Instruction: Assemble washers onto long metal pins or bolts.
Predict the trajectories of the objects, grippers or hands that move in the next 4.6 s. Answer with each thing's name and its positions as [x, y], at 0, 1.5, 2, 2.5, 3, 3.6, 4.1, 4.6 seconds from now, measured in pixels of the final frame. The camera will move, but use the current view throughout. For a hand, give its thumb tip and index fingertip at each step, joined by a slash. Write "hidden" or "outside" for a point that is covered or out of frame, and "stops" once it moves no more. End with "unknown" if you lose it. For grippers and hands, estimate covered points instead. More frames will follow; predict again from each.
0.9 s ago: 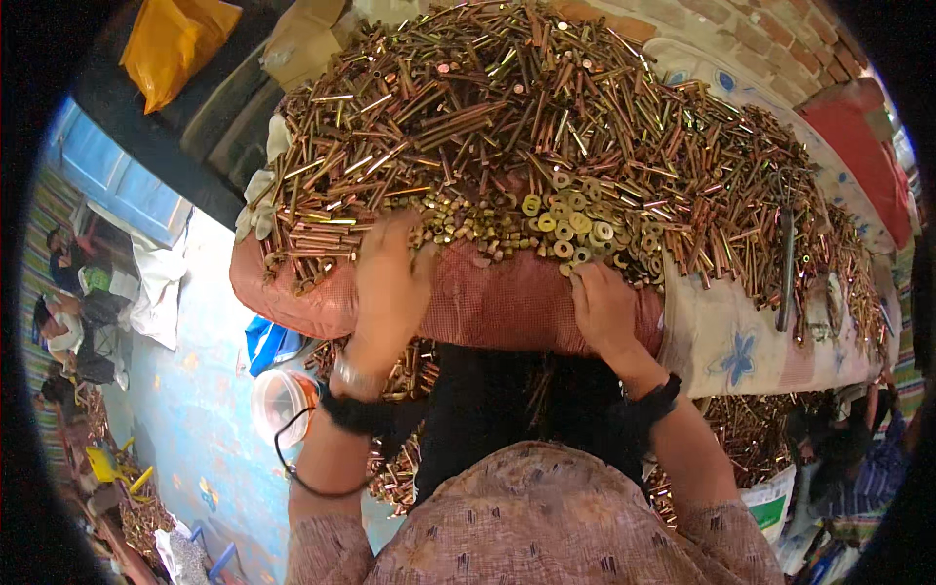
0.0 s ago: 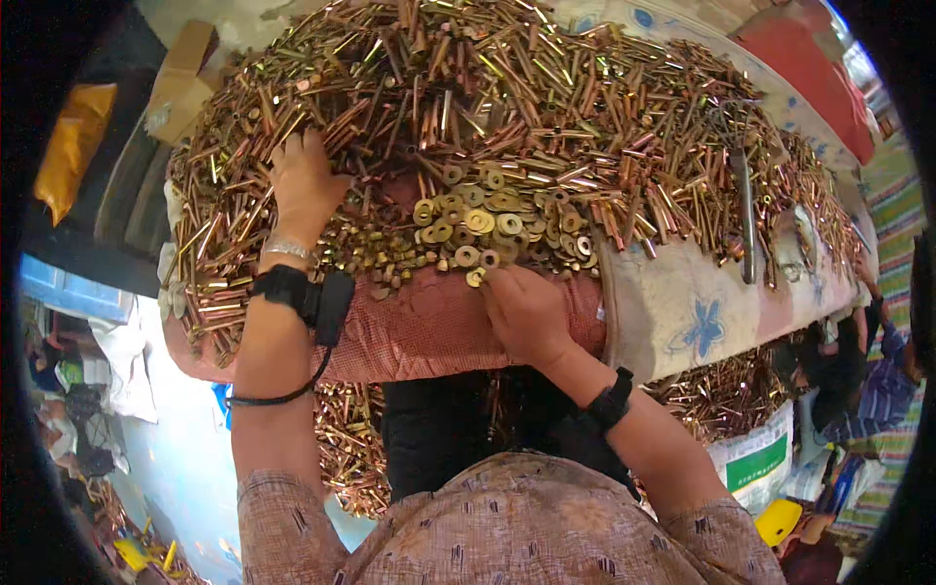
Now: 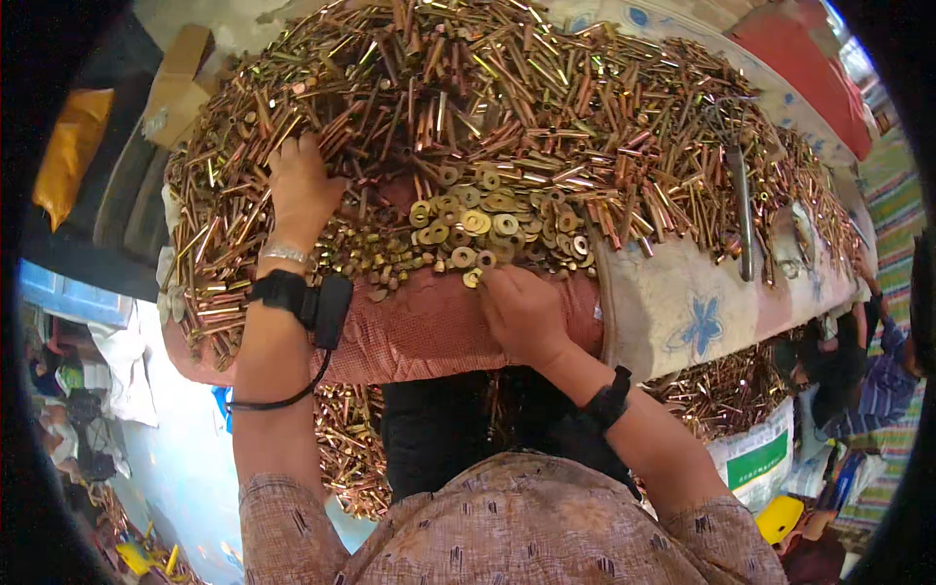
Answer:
long brass-coloured bolt: hidden hidden hidden hidden [342, 211] [418, 285] [437, 282] [445, 289]
flat brass washer: [472, 276] [472, 276] [472, 276] [472, 276] [495, 181] hidden hidden hidden
left hand: [333, 181]/[312, 148] [422, 251]/[417, 232] [393, 181]/[391, 168] [406, 187]/[407, 156] [365, 210]/[366, 198] [438, 312]/[433, 275] [447, 310]/[447, 292] [449, 317]/[447, 296]
right hand: [490, 291]/[491, 284] [490, 287]/[491, 280] [493, 287]/[493, 280] [492, 285]/[498, 285] [496, 207]/[497, 192] [505, 194]/[502, 178] [513, 279]/[510, 263] [484, 264]/[477, 249]

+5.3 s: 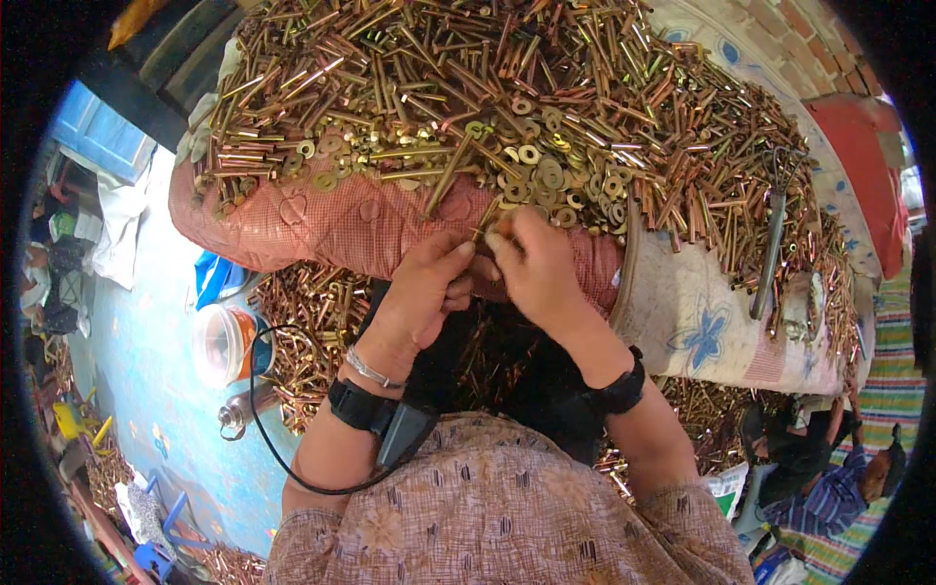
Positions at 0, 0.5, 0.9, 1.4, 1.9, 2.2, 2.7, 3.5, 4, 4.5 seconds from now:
long brass-coloured bolt: [484, 221] [493, 241] [502, 246] [508, 251] [416, 226] [436, 200] [408, 201] [460, 255] [466, 268] [481, 276]
flat brass washer: [478, 233] [479, 255] [488, 258] [494, 263] hidden hidden hidden hidden hidden hidden
copper-coloured metal sleeve: hidden [536, 199] [539, 209] [546, 214] [422, 208] [445, 187] [414, 187] [466, 244] [472, 257] [487, 265]
long brass-coloured bolt: [448, 174] [448, 174] [448, 174] [448, 174] [448, 174] [448, 174] [442, 168] [503, 236] [503, 247] [521, 261]
left hand: [468, 248]/[479, 242] [474, 265]/[479, 262] [480, 270]/[487, 267] [487, 272]/[490, 264] [445, 228]/[448, 218] [437, 205]/[425, 191] [420, 213]/[418, 204] [476, 274]/[473, 268] [483, 284]/[479, 281] [495, 292]/[491, 291]
right hand: [503, 229]/[509, 218] [547, 180]/[537, 169] [560, 184]/[548, 172] [542, 200]/[531, 197] [503, 212]/[504, 209] [505, 209]/[511, 200] [631, 196]/[635, 188] [596, 227]/[604, 204] [568, 223]/[581, 211] [541, 245]/[548, 231]

